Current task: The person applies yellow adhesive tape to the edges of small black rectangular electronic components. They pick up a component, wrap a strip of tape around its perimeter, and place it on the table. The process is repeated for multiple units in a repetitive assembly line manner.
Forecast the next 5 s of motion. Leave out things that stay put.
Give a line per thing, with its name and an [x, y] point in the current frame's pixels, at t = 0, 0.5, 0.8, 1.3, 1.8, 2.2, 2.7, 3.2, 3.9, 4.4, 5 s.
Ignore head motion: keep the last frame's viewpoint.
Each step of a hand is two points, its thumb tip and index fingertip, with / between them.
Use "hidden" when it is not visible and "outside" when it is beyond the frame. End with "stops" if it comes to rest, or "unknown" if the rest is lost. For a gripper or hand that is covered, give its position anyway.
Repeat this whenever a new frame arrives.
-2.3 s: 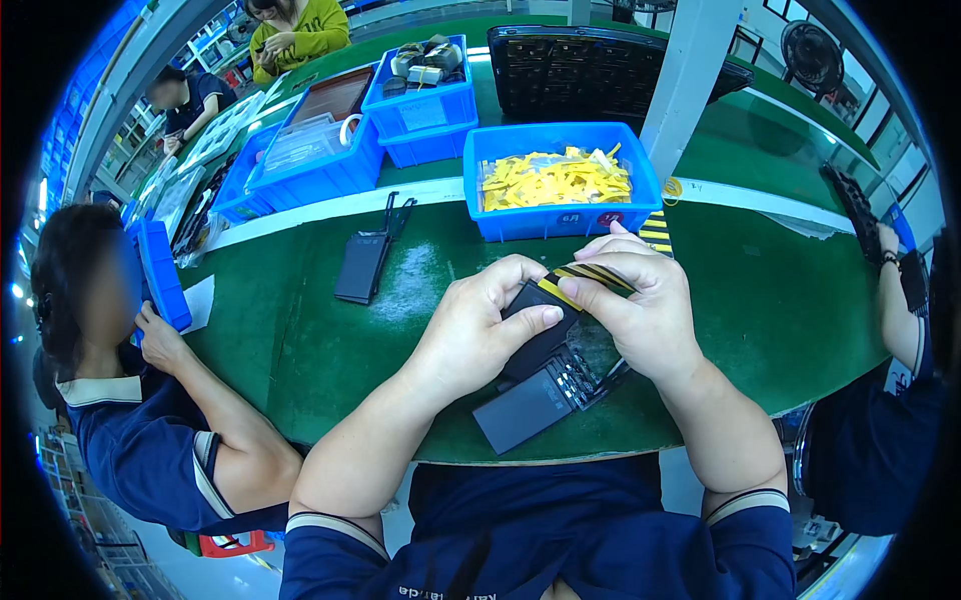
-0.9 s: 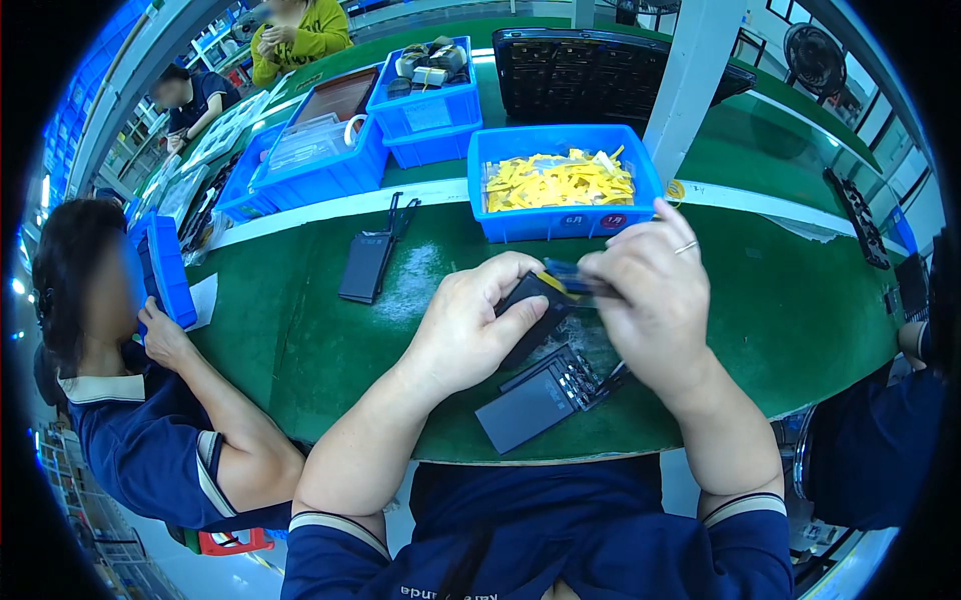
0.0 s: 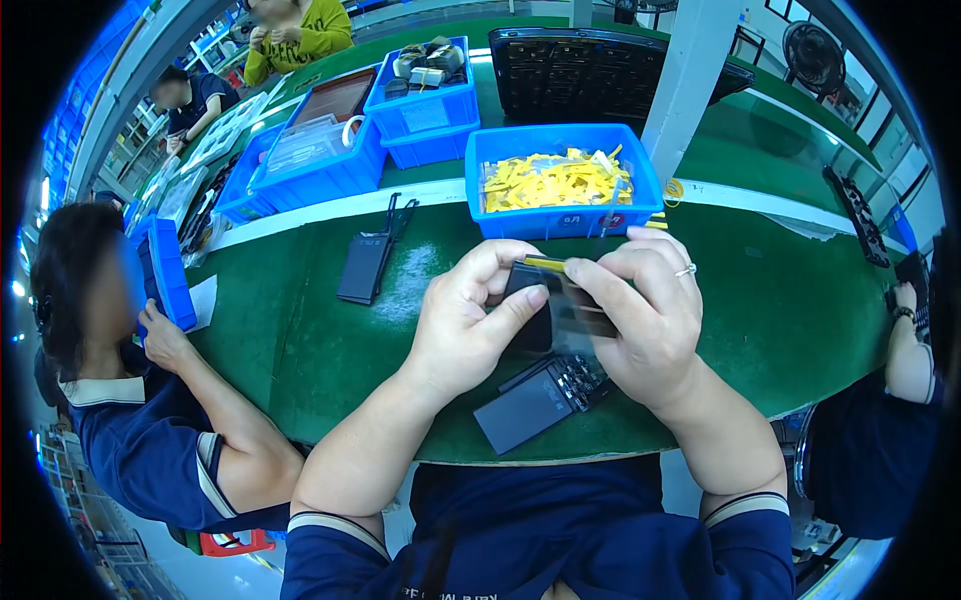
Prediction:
black rectangular component with flex cable: [529, 312] [543, 313] [528, 292] [433, 279] [361, 270] stops
black rectangular component with flex cable: [524, 411] [524, 411] [524, 411] [524, 411] [524, 411] [538, 402] [538, 393] [536, 324] [539, 329] [530, 319] [531, 315]
yellow and black striped tape sheet: [574, 297] [588, 283] [577, 279] [570, 269] [593, 260] [583, 254] [588, 257] [581, 277] [580, 276] [555, 272] [558, 279]
left hand: [535, 294]/[531, 256] [552, 302]/[544, 268] [531, 286]/[524, 253] [407, 213]/[397, 200] [530, 283]/[529, 269] [548, 418]/[518, 367] [553, 397]/[532, 350] [543, 301]/[539, 277] [548, 306]/[544, 281] [529, 286]/[526, 266] [535, 285]/[530, 258]
right hand: [582, 302]/[580, 275] [578, 292]/[588, 274] [575, 287]/[589, 285] [563, 293]/[571, 277] [576, 270]/[577, 251] [576, 268]/[579, 248] [579, 267]/[585, 248] [573, 286]/[573, 276] [566, 283]/[577, 276] [581, 291]/[576, 273] [573, 300]/[577, 292]

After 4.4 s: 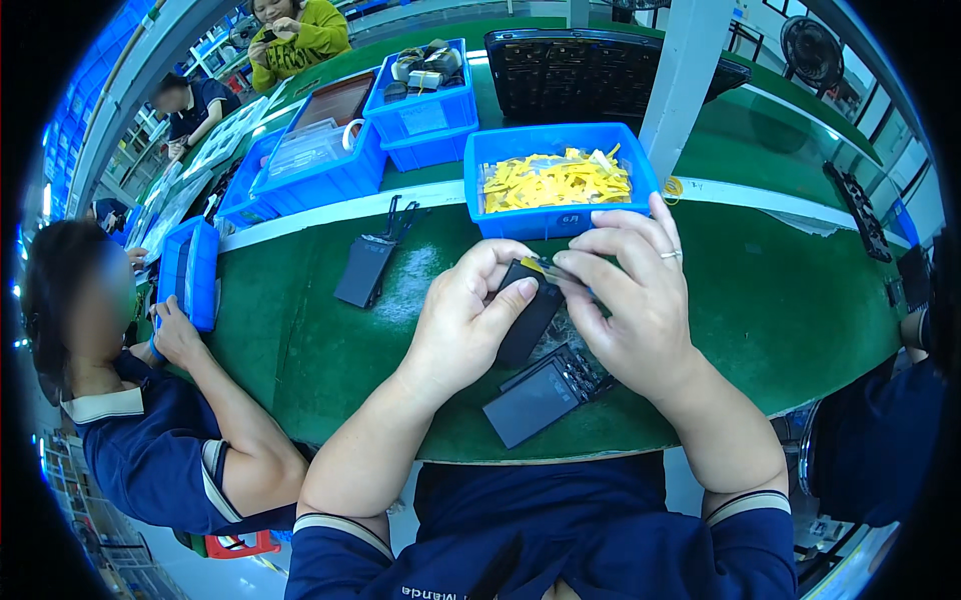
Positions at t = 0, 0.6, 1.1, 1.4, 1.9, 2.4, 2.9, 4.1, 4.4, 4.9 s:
black rectangular component with flex cable: [529, 318] [529, 314] [532, 316] [540, 320] [515, 280] [425, 275] [358, 272] stops
black rectangular component with flex cable: [532, 405] [532, 405] [532, 405] [532, 405] [532, 405] [532, 405] [532, 405] [558, 390] [560, 372] [543, 328]
yellow and black striped tape sheet: [553, 271] [556, 278] [555, 284] [558, 279] [563, 277] [560, 262] [555, 276] [573, 251] [589, 250] [569, 273]
left hand: [528, 285]/[525, 266] [533, 284]/[528, 258] [522, 288]/[523, 255] [543, 293]/[534, 261] [528, 275]/[522, 250] [387, 207]/[379, 194] [533, 272]/[538, 250] [564, 408]/[558, 345] [571, 373]/[570, 342] [551, 297]/[552, 280]
right hand: [579, 290]/[574, 272] [571, 298]/[574, 290] [585, 291]/[576, 271] [578, 286]/[575, 269] [572, 286]/[581, 277] [561, 285]/[569, 270] [567, 275]/[570, 258] [582, 261]/[585, 241] [597, 259]/[600, 239] [583, 276]/[580, 267]

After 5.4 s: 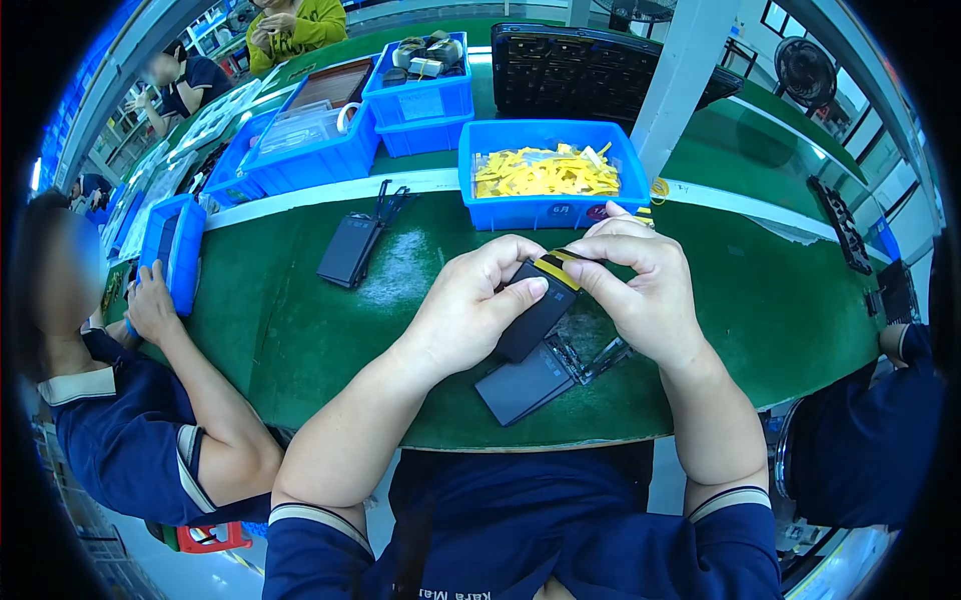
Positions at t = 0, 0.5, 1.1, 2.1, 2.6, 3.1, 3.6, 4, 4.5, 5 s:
black rectangular component with flex cable: [535, 310] [534, 313] [524, 306] [530, 303] [540, 303] [532, 287] [416, 260] [346, 246] stops
black rectangular component with flex cable: [522, 385] [522, 385] [522, 385] [522, 385] [522, 385] [522, 385] [522, 385] [522, 385] [522, 385] [536, 319]
yellow and black striped tape sheet: [560, 264] [565, 263] [536, 261] [537, 256] [554, 255] [552, 259] [544, 261] [544, 271] [560, 240] [561, 261]
left hand: [543, 285]/[546, 270] [538, 287]/[537, 268] [527, 270]/[528, 250] [537, 270]/[534, 239] [541, 286]/[538, 254] [531, 277]/[528, 247] [355, 195]/[343, 184] [525, 271]/[530, 243] [515, 278]/[497, 255] [536, 306]/[528, 290]
right hand: [575, 267]/[573, 255] [562, 269]/[570, 262] [575, 268]/[573, 259] [576, 277]/[563, 255] [572, 267]/[580, 258] [570, 271]/[579, 265] [555, 279]/[570, 275] [554, 278]/[566, 268] [574, 250]/[576, 235] [572, 256]/[570, 244]

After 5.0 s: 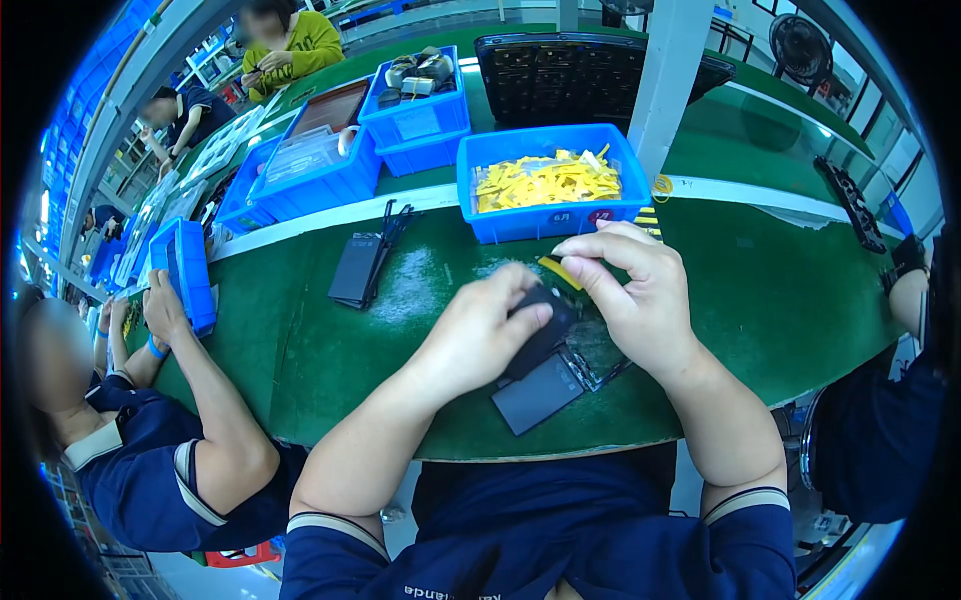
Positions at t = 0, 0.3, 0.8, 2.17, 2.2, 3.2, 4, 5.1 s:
black rectangular component with flex cable: [538, 330] [536, 319] [536, 318] [524, 299] [524, 299] [536, 307] [531, 298] [353, 266]
yellow and black striped tape sheet: [560, 270] [557, 277] [554, 276] [536, 260] [536, 262] [542, 260] [541, 263] hidden
left hand: [542, 316]/[534, 299] [539, 301]/[540, 276] [542, 298]/[541, 271] [529, 285]/[522, 248] [529, 287]/[522, 248] [539, 289]/[527, 259] [537, 287]/[527, 252] [509, 279]/[507, 268]
right hand: [571, 264]/[568, 253] [566, 271]/[565, 264] [568, 268]/[567, 264] [562, 288]/[565, 278] [564, 288]/[567, 276] [572, 270]/[578, 261] [562, 273]/[573, 271] [547, 279]/[561, 273]

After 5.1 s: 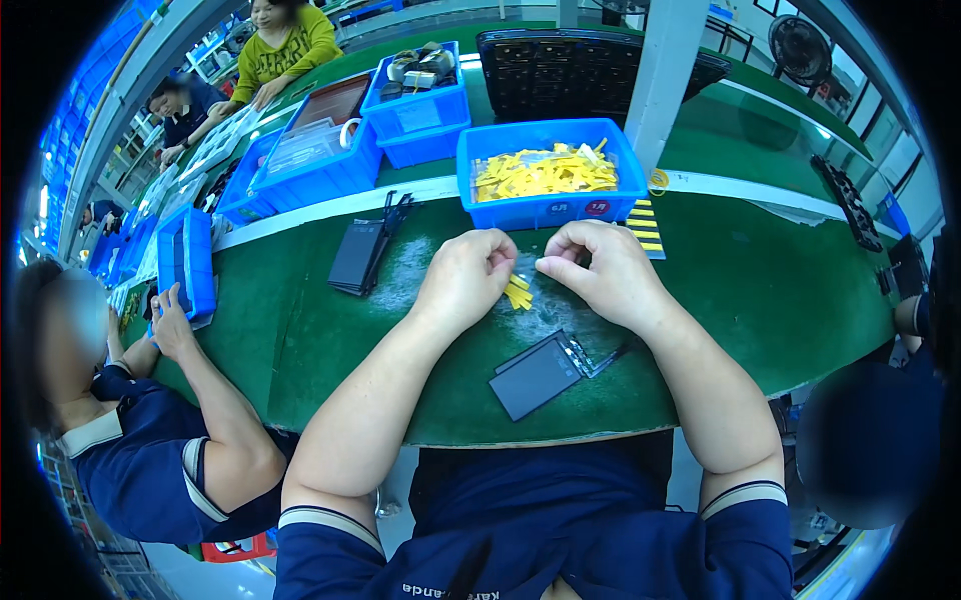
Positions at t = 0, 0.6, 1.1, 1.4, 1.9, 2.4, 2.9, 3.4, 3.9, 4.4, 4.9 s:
stack of black components: hidden [888, 278] [888, 278] [888, 278] [888, 278] [888, 278] [888, 278] [888, 278] [876, 274] [822, 327] [749, 401]
left hand: [508, 269]/[506, 258] [465, 255]/[466, 255] [455, 257]/[454, 258] [422, 254]/[420, 260] [426, 252]/[427, 255] [424, 252]/[426, 252] [409, 255]/[410, 259] [396, 263]/[394, 271] [451, 248]/[453, 249] [503, 237]/[503, 240] [616, 352]/[616, 350]
right hand: [545, 267]/[560, 262] [658, 210]/[661, 210] [817, 255]/[825, 254] [831, 247]/[837, 252] [839, 248]/[844, 251] [836, 249]/[842, 251] [863, 258]/[864, 260] [883, 281]/[889, 287] [873, 285]/[881, 280] [818, 361]/[833, 320] [744, 415]/[772, 374]

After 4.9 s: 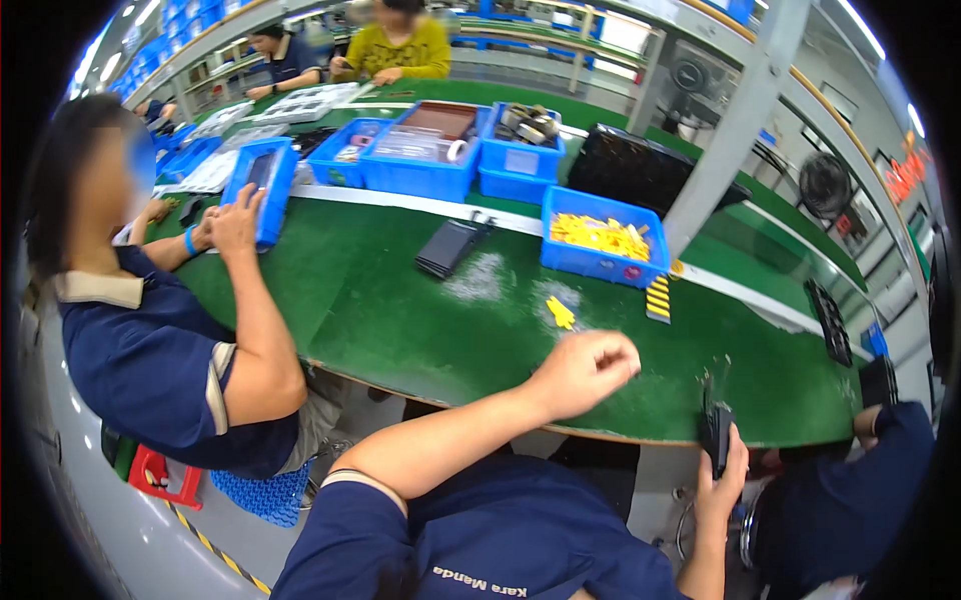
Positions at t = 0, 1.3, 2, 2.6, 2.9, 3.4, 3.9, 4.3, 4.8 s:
stack of black components: [716, 435] [582, 354] stops
black rectangular component with flex cable: hidden hidden [586, 359] [586, 359] [586, 359] [586, 359] [597, 307] stops
yellow and black striped tape sheet: [658, 297] [658, 297] [669, 247] [629, 274] [653, 266] [656, 268] [638, 310] [645, 299] [641, 298]
left hand: [632, 366]/[630, 367] [564, 403]/[598, 329] [597, 279]/[592, 256] [597, 286]/[596, 270] [553, 300]/[554, 297] [602, 379]/[589, 338] [599, 302]/[601, 287] stops
right hand: [708, 460]/[735, 427] [679, 308]/[682, 305] [672, 253]/[676, 263] [614, 276]/[611, 270] [627, 270]/[631, 265] [633, 269]/[636, 257] [625, 291]/[628, 278] stops

